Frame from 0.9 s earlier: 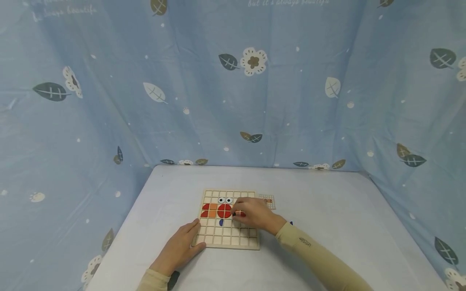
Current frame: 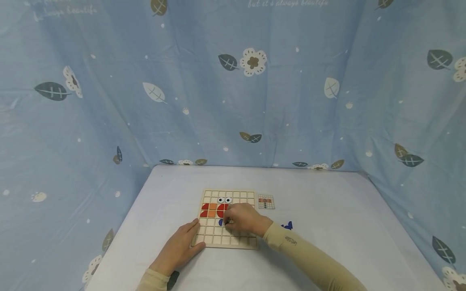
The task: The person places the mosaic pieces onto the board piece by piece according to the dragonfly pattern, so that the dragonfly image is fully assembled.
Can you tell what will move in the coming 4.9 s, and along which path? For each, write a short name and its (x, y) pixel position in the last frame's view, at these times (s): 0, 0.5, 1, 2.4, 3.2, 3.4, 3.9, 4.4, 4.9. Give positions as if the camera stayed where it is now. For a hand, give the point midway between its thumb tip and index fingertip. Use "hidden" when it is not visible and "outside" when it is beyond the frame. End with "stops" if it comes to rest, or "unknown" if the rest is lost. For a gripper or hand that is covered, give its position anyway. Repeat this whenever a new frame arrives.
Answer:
right hand: (224, 228) (224, 227) (223, 226) (263, 218) (295, 227) (292, 228) (291, 229) (291, 230) (288, 224)

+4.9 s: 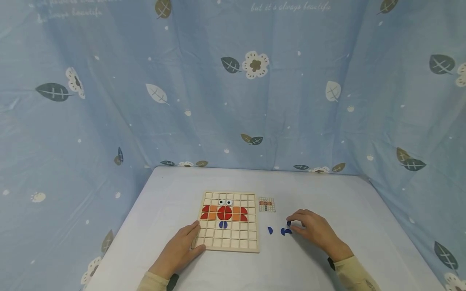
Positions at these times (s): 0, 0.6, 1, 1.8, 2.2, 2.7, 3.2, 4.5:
blue half-circle mosaic piece: (289, 223) (269, 222) (248, 231) (224, 232) (220, 234) (220, 234) hidden (221, 233)
right hand: (289, 227) (268, 226) (248, 235) (222, 237) (217, 239) (217, 239) (215, 238) (222, 236)

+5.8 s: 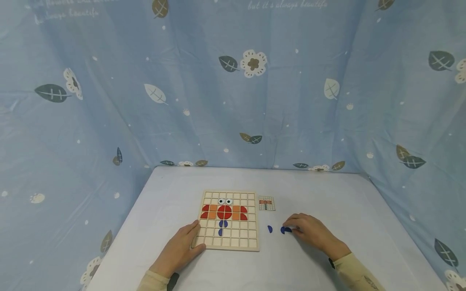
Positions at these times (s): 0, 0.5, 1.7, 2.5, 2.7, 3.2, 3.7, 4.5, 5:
blue half-circle mosaic piece: (288, 230) (287, 231) (285, 232) (253, 226) (245, 227) (231, 227) (226, 231) stops
right hand: (288, 232) (287, 236) (284, 237) (250, 230) (242, 231) (228, 232) (221, 237) (223, 232) (223, 231)

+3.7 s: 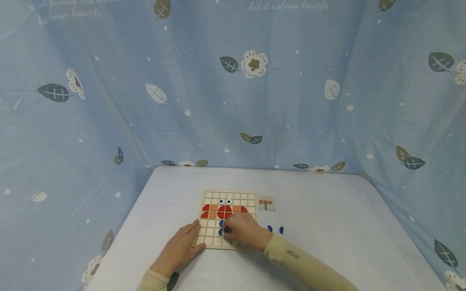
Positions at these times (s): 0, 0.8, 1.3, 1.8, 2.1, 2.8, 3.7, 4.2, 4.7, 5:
blue half-circle mosaic piece: (281, 230) (281, 230) (281, 230) (281, 230) (281, 230) (281, 230) (281, 227) (270, 220) (252, 219) (239, 224)
right hand: (221, 236) (223, 232) (223, 231) (229, 224) (252, 219) (281, 232) (280, 231) (270, 224) (252, 223) (237, 227)

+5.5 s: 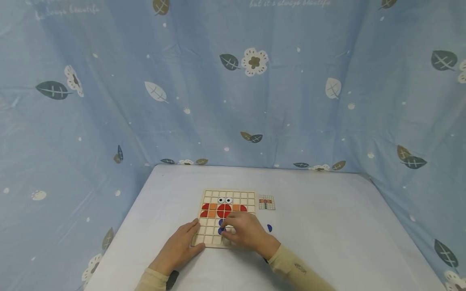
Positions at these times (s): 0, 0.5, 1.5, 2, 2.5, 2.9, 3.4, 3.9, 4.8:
blue half-circle mosaic piece: (222, 230) (219, 239) stops
right hand: (219, 234) (215, 245) (215, 244) (215, 244) (215, 244) (221, 241) (255, 230) (269, 229) (270, 235)

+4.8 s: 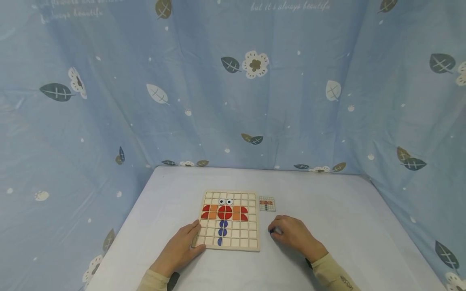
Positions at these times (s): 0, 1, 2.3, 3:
blue half-circle mosaic piece: (271, 230) (268, 221) (229, 237) (226, 241)
right hand: (270, 236) (265, 225) (224, 243) (221, 248)

